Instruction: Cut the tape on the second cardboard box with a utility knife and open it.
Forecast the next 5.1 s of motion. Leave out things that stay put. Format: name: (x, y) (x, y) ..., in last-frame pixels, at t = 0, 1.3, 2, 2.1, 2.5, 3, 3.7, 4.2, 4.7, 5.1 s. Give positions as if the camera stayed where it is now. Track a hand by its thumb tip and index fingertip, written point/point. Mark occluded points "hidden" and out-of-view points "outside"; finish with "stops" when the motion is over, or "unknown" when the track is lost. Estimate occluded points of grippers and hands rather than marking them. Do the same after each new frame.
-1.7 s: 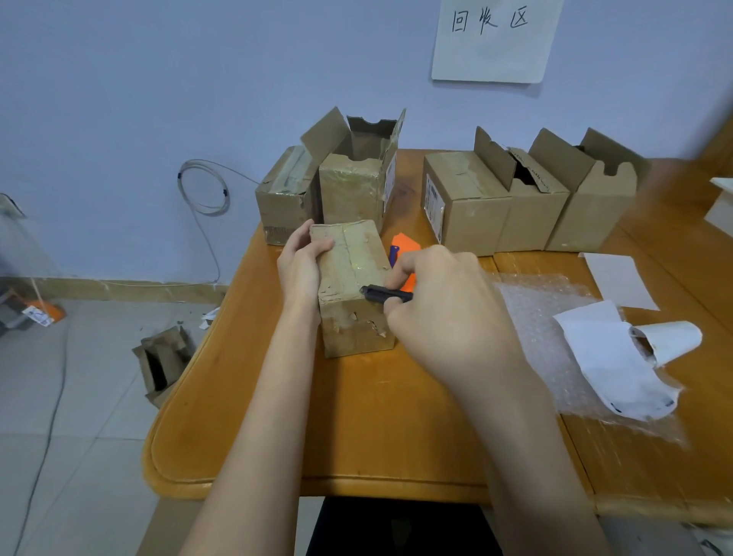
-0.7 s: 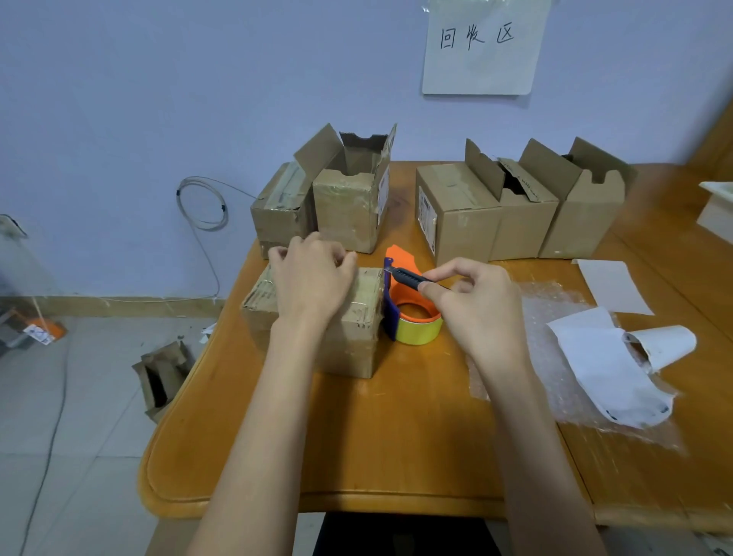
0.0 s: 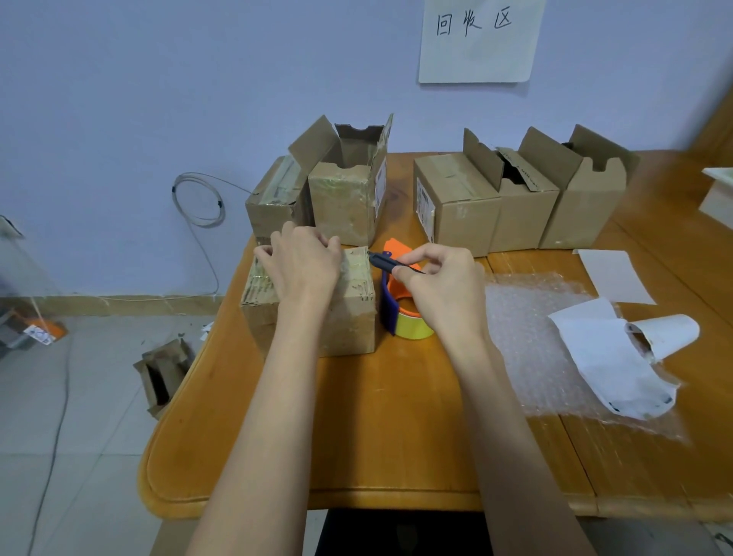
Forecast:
small taped cardboard box with shipping label: (318, 303) (319, 302) (324, 298) (345, 291) (350, 291) (331, 294) (327, 298) stops
black utility knife: (394, 266) (404, 299) (419, 271) (415, 269) (420, 271) (408, 265) (410, 262) (410, 262) (409, 269) (409, 274)
left hand: (329, 230)/(327, 245) (327, 226)/(334, 242) (320, 254)/(273, 253) (348, 246)/(284, 252) (344, 238)/(303, 210) (300, 261)/(263, 266) (348, 237)/(353, 248) stops
right hand: (394, 262)/(395, 261) (413, 295)/(411, 294) (426, 267)/(426, 269) (425, 268)/(424, 268) (429, 270)/(428, 269) (418, 266)/(417, 264) (417, 261)/(418, 261) (417, 259)/(417, 258) (414, 268)/(415, 264) (414, 274)/(418, 269)

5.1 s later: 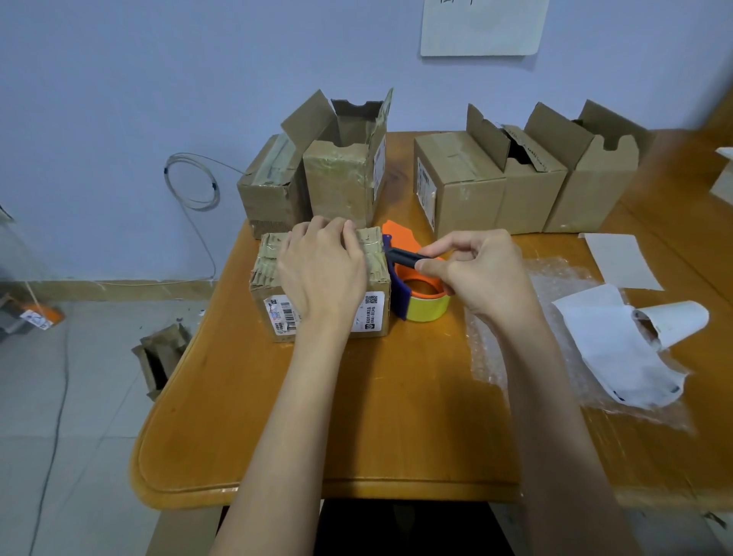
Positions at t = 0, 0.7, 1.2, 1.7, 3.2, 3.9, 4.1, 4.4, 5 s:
small taped cardboard box with shipping label: (322, 284) (323, 284) (325, 283) (304, 271) (344, 282) (342, 279) (343, 284) (351, 282) (348, 281)
black utility knife: (409, 259) (417, 280) (479, 270) (464, 294) hidden (461, 316) stops
left hand: (339, 220)/(349, 228) (339, 220)/(350, 224) (306, 252)/(275, 207) (279, 248)/(235, 254) (327, 260)/(306, 263) (326, 254)/(307, 255) (326, 256)/(304, 256) (358, 241)/(302, 215) (281, 265)/(256, 244)
right hand: (414, 259)/(418, 254) (431, 279)/(431, 276) (490, 268)/(483, 264) (463, 297)/(471, 283) (363, 270)/(362, 240) (354, 258)/(360, 220) (373, 230)/(369, 222) (387, 235)/(379, 245) (386, 247)/(437, 229)

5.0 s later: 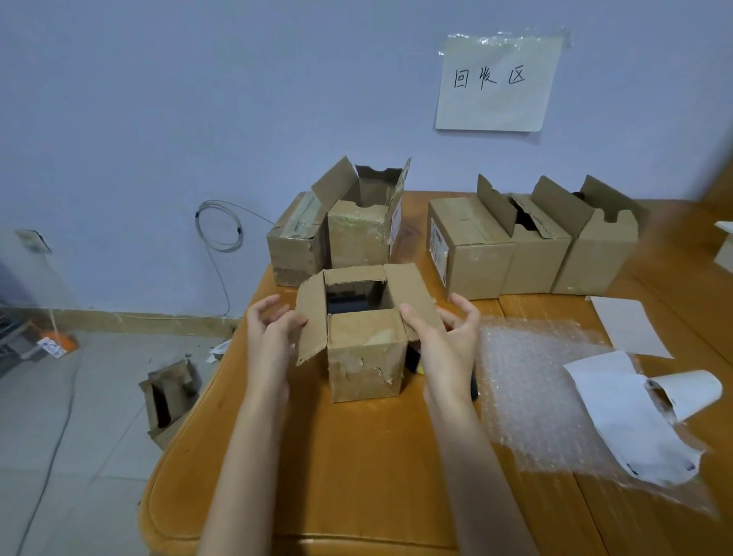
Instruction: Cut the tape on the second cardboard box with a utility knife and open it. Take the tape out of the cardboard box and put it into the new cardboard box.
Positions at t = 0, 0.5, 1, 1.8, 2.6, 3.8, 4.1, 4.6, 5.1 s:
small taped cardboard box with shipping label: (364, 332) (364, 332) (364, 340) (363, 334) (363, 330) (359, 329) (360, 328) (354, 330) (296, 339)
roll of black tape: (349, 305) (349, 305) (349, 305) (349, 305) (349, 305) (347, 317) (350, 319) (386, 265) (397, 277)
left hand: (303, 314)/(281, 293) (306, 303)/(324, 286) (313, 299)/(346, 288) (322, 257)/(339, 255) (337, 278)/(331, 253) (314, 287)/(322, 263) (325, 285)/(332, 275) (329, 308)/(320, 269) (263, 321)/(261, 284)
right hand: (402, 304)/(449, 288) (400, 301)/(409, 281) (378, 269)/(347, 263) (368, 280)/(347, 286) (360, 318)/(351, 314) (331, 329)/(372, 302) (344, 314)/(365, 316) (405, 258)/(402, 250) (403, 269)/(399, 263)

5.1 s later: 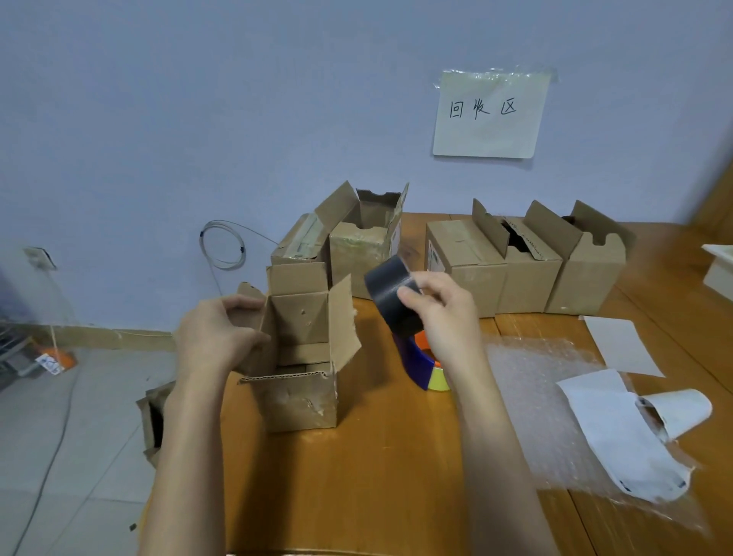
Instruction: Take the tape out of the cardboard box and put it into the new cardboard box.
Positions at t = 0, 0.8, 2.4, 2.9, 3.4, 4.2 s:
small taped cardboard box with shipping label: (298, 355) (298, 350) (422, 257) (408, 249) (416, 252) (409, 259)
roll of black tape: (395, 296) (365, 376) stops
left hand: (266, 337)/(265, 302) (269, 324)/(263, 299) (374, 242)/(368, 232) (375, 243)/(364, 231) (413, 216)/(402, 232) (390, 231)/(381, 235)
right hand: (401, 288)/(397, 283) (368, 389)/(359, 380) (474, 234)/(462, 236) unknown

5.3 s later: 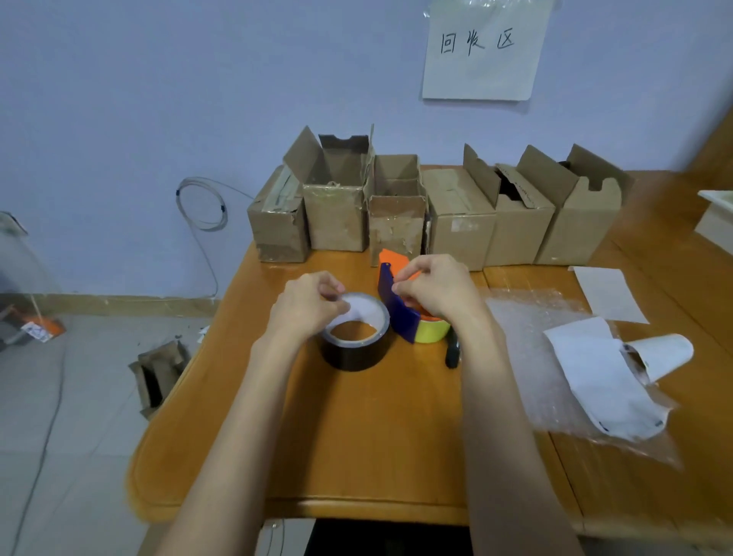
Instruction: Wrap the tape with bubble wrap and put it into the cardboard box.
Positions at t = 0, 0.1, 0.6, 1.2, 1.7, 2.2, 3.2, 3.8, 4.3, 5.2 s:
open cardboard box with notched flaps: (518, 213) (518, 213) (518, 213) (523, 200) (518, 203) (522, 194) (538, 187) (269, 265) (266, 315) (291, 305)
left hand: (347, 303)/(346, 291) (346, 307)/(345, 295) (500, 229)/(510, 229) (552, 199)/(534, 186) (515, 193)/(504, 162) (505, 176)/(491, 150) (490, 157)/(500, 132) (205, 257)/(194, 235) (219, 305)/(194, 293) (252, 296)/(225, 293)
right hand: (394, 284)/(394, 282) (386, 293)/(388, 291) (503, 238)/(507, 230) (555, 203)/(558, 196) (527, 193)/(535, 227) (533, 188)/(559, 207) (562, 152)/(587, 199) (269, 260)/(332, 278) (262, 302)/(325, 296) (325, 273)/(331, 273)

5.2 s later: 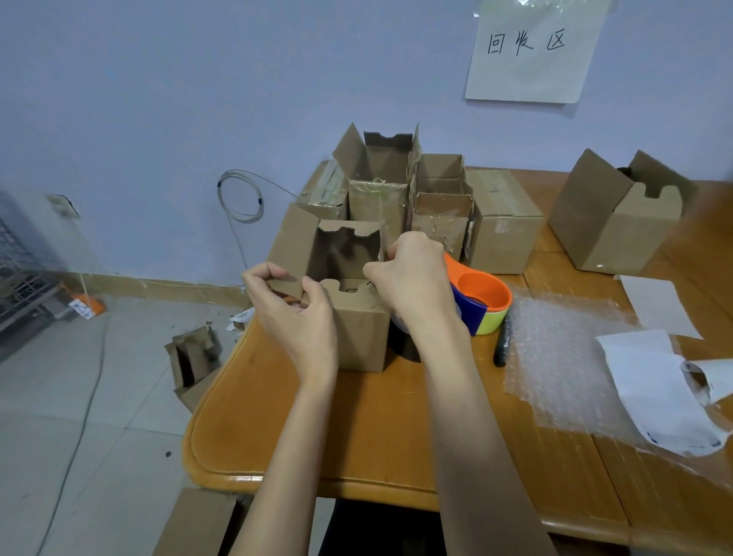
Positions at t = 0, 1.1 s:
open cardboard box with notched flaps: (341, 293) (357, 285)
left hand: (307, 282)/(287, 276) (381, 254)/(398, 242)
right hand: (376, 264)/(382, 264) (404, 269)/(397, 265)

